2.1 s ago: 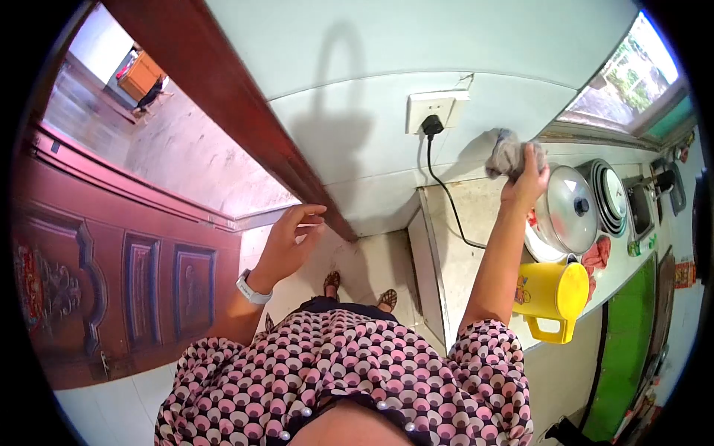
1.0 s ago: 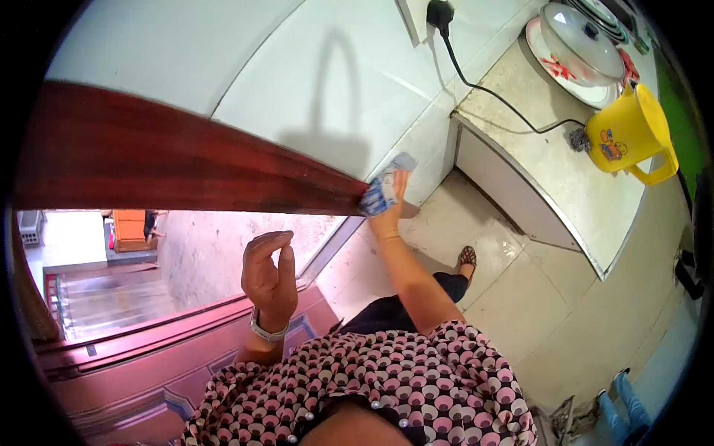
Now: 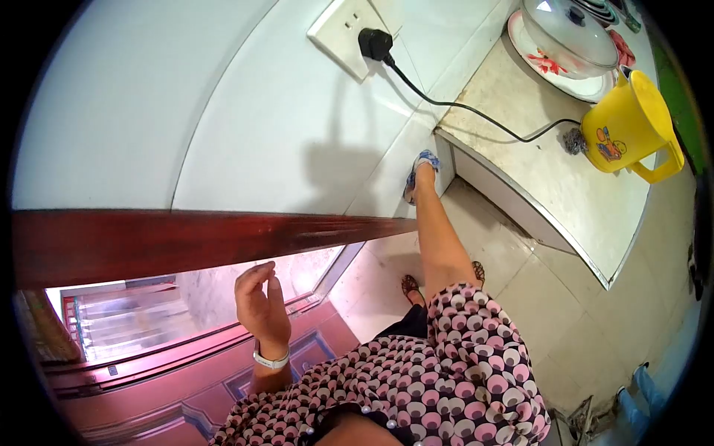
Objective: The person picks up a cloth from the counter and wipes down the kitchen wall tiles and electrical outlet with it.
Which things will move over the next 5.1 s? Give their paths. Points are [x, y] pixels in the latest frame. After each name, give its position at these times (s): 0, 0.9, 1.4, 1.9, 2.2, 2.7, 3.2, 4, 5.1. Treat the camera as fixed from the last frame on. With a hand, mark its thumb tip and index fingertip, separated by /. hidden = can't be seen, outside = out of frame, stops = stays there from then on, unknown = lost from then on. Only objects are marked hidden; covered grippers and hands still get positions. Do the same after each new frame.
blue and grey patterned cloth: [421, 173] [376, 190] [395, 182] [407, 171] [426, 157] [314, 184] [404, 210] [278, 215] hidden
left hand: [273, 275]/[264, 266] [303, 271]/[298, 262] [309, 278]/[305, 270] [328, 276]/[324, 267] [332, 281]/[329, 272] [328, 287]/[326, 277] [318, 293]/[317, 285] [311, 282]/[309, 277] [289, 277]/[289, 271]
right hand: [418, 156]/[416, 158] [367, 182]/[389, 161] [408, 159]/[418, 147] [407, 159]/[408, 148] [420, 148]/[419, 147] [300, 209]/[320, 156] [397, 209]/[414, 189] [285, 214]/[285, 193] unknown

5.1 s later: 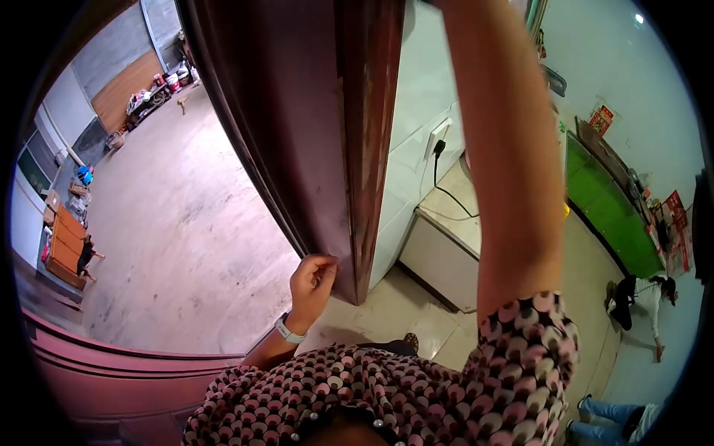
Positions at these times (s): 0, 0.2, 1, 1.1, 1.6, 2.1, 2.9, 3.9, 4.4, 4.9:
blue and grey patterned cloth: hidden hidden [396, 288] [407, 293] [377, 180] [387, 225] [422, 171] [401, 192] [427, 173] [437, 164]

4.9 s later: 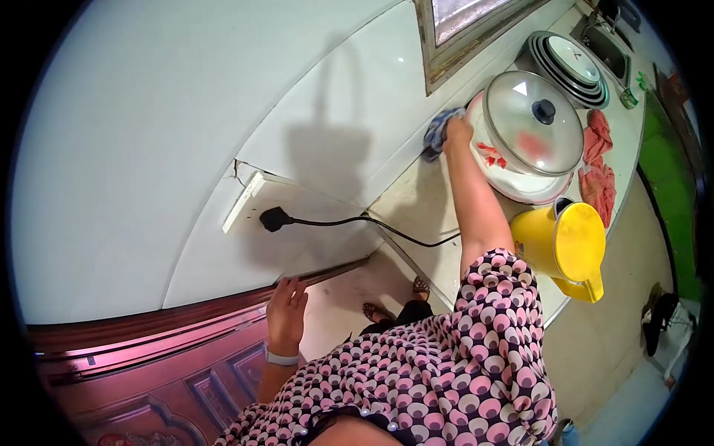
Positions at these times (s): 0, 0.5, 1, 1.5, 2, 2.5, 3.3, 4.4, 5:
blue and grey patterned cloth: [440, 132] [374, 185] [372, 188] [436, 134] [391, 168] [448, 290] [296, 236] [327, 283] [373, 328]
left hand: [286, 286]/[288, 276] [300, 281]/[300, 269] [291, 298]/[293, 286] [284, 309]/[283, 295] [290, 308]/[292, 294] [338, 307]/[348, 294] [284, 239]/[291, 229] [312, 295]/[316, 279] [359, 341]/[359, 323]
right hand: [449, 120]/[446, 116] [385, 156]/[379, 159] [374, 164]/[370, 165] [432, 119]/[426, 118] [402, 152]/[394, 149] [471, 283]/[461, 265] [439, 336]/[440, 326] [552, 364]/[551, 357] [540, 317]/[550, 292]

